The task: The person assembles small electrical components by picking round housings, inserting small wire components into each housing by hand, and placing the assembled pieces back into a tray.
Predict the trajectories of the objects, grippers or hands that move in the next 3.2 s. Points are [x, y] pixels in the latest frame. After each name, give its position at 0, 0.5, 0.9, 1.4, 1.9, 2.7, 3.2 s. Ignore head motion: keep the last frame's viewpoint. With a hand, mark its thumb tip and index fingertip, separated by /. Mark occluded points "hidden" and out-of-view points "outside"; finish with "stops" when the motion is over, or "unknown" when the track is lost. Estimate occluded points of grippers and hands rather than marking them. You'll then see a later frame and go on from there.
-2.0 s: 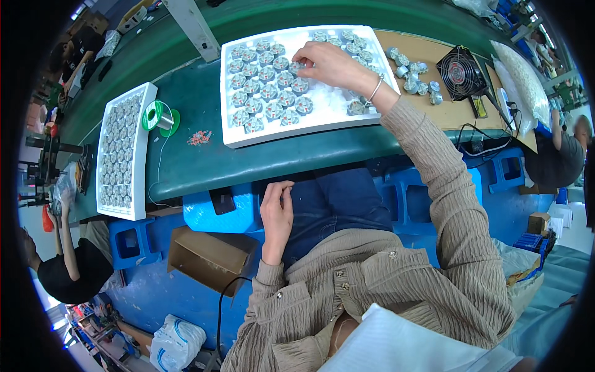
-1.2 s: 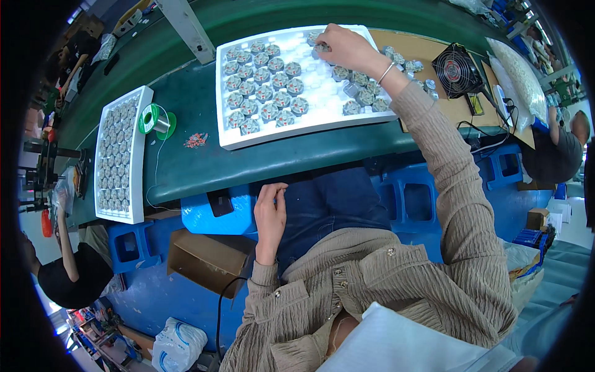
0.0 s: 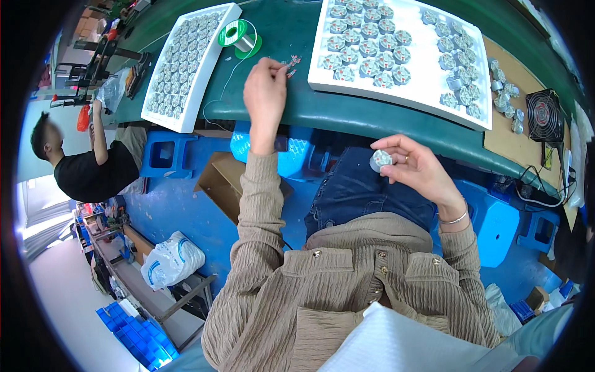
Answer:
round metal housing: [380, 161] [362, 168] [365, 170] [370, 170] [373, 155] [372, 161] [362, 161]
small red wire component: hidden hidden hidden [262, 52] [335, 132] [355, 156] [358, 154]
left hand: [283, 70]/[279, 72] [250, 77]/[253, 73] [254, 74]/[255, 74] [270, 53]/[268, 54] [327, 128]/[328, 123] [354, 158]/[354, 154] [355, 155]/[355, 152]
right hand: [382, 169]/[375, 147] [363, 177]/[355, 161] [364, 178]/[356, 163] [369, 176]/[363, 161] [370, 164]/[365, 150] [364, 170]/[365, 159] [361, 175]/[360, 154]

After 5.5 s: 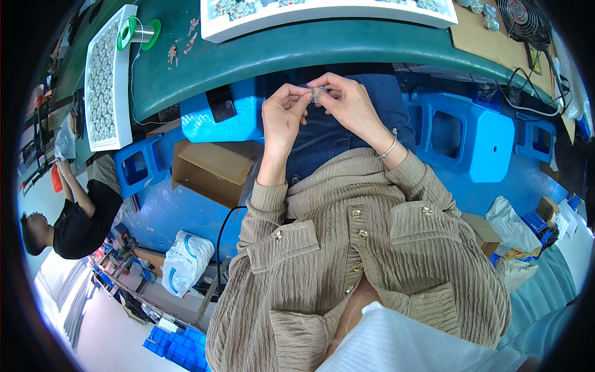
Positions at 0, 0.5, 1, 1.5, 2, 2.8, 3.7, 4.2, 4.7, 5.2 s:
round metal housing: [315, 95] [315, 95] [320, 96] outside outside outside outside hidden hidden hidden
round metal housing: hidden hidden hidden outside outside outside [323, 61] [304, 97] [329, 102] [314, 99]
small red wire component: hidden hidden hidden hidden hidden hidden [178, 62] [252, 86] [309, 98] [305, 93]
left hand: [309, 96]/[310, 95] [308, 101]/[308, 97] [309, 98]/[313, 90] [308, 94]/[312, 85] [312, 102]/[315, 95] [299, 105]/[304, 98] [175, 71]/[175, 75] [248, 90]/[245, 83] [306, 100]/[304, 95] [301, 96]/[298, 92]
right hand: [319, 96]/[313, 92] [316, 92]/[308, 89] [321, 90]/[314, 86] outside outside outside [340, 75]/[323, 53] [312, 108]/[302, 96] [316, 109]/[314, 101] [315, 112]/[313, 95]

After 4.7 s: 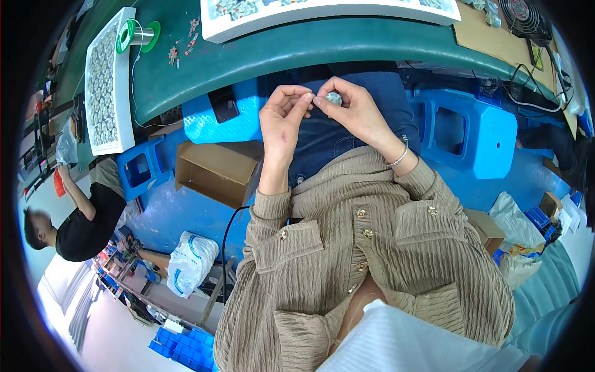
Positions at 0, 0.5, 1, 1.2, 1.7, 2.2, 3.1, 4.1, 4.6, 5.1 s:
round metal housing: [333, 100] [318, 97] [317, 99] [318, 99] [321, 98] [321, 96] [324, 92] [330, 92] outside outside
left hand: [309, 98]/[307, 93] [304, 94]/[301, 91] [307, 94]/[304, 91] [307, 94]/[306, 91] [311, 95]/[309, 92] [316, 96]/[315, 94] [317, 92]/[316, 90] [321, 97]/[325, 91] [304, 88]/[307, 80] [317, 96]/[321, 89]
right hand: [320, 106]/[318, 99] [318, 110]/[316, 92] [317, 112]/[317, 94] [316, 112]/[317, 94] [321, 102]/[318, 93] [324, 97]/[321, 92] [326, 93]/[323, 87] [332, 90]/[324, 84] [337, 20]/outside outside

